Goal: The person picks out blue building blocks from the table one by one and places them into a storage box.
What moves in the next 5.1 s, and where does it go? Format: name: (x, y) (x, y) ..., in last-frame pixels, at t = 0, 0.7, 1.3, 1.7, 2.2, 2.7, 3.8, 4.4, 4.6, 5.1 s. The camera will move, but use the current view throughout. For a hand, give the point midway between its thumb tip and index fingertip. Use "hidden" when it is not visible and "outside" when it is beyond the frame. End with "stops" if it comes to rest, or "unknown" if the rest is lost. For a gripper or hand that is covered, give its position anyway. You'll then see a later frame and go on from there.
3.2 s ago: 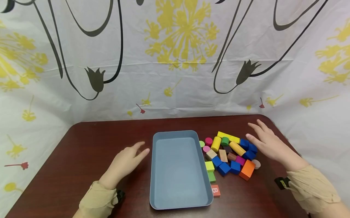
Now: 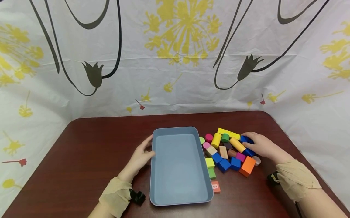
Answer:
blue cube block: (244, 139) (245, 139) (246, 138) (247, 136) (244, 132) (233, 127) (216, 119) (198, 114) (192, 114) (182, 112)
right hand: (245, 140) (245, 140) (246, 138) (247, 135) (244, 131) (233, 126) (216, 118) (198, 114) (192, 114) (181, 111)

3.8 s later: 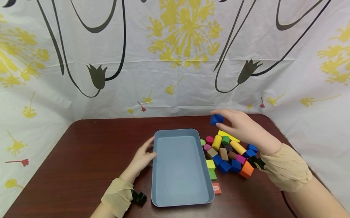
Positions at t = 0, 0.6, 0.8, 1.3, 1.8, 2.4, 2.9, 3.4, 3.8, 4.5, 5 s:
blue cube block: (217, 120) (200, 115) (194, 115) (184, 114) (177, 118) (173, 124) (170, 130) (169, 135) (168, 138) (168, 142) (167, 142)
right hand: (217, 119) (200, 115) (193, 115) (183, 113) (176, 116) (172, 122) (169, 129) (168, 133) (168, 137) (167, 141) (167, 141)

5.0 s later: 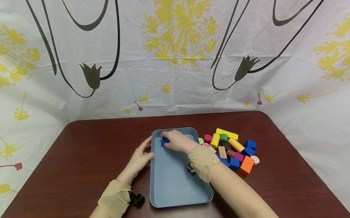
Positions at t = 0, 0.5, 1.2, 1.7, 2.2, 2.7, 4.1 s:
right hand: (165, 141) (165, 141) (165, 139) (164, 135) (165, 128) (169, 121) (211, 105)

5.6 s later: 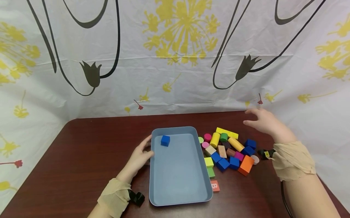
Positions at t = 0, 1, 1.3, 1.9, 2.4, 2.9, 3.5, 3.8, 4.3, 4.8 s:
blue cube block: (251, 144) (251, 144) (251, 144) (251, 144) (251, 146) (251, 145) (251, 141) (250, 138) (249, 133) (245, 128)
right hand: (248, 117) (250, 134) (249, 138) (248, 141) (248, 144) (249, 142) (249, 138) (249, 135) (247, 131) (243, 126)

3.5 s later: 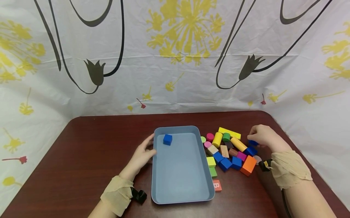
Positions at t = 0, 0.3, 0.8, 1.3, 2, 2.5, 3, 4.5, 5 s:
blue cube block: (254, 142) (253, 139) (252, 133) (249, 128) (243, 123) (236, 119) (227, 116) (195, 113) (191, 116)
right hand: (252, 138) (251, 135) (250, 131) (246, 126) (240, 121) (234, 118) (225, 115) (192, 113) (187, 117)

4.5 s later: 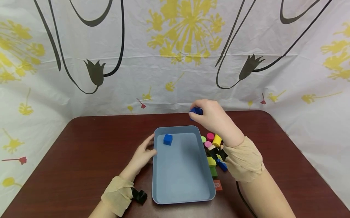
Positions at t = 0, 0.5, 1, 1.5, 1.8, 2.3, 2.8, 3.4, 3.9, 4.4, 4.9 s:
blue cube block: (196, 113) (191, 116) (187, 121) (184, 124) (182, 126) (181, 129) (180, 131) (179, 133) (179, 136) stops
right hand: (192, 113) (187, 117) (184, 122) (182, 126) (180, 127) (179, 131) (179, 133) (178, 135) (179, 138) stops

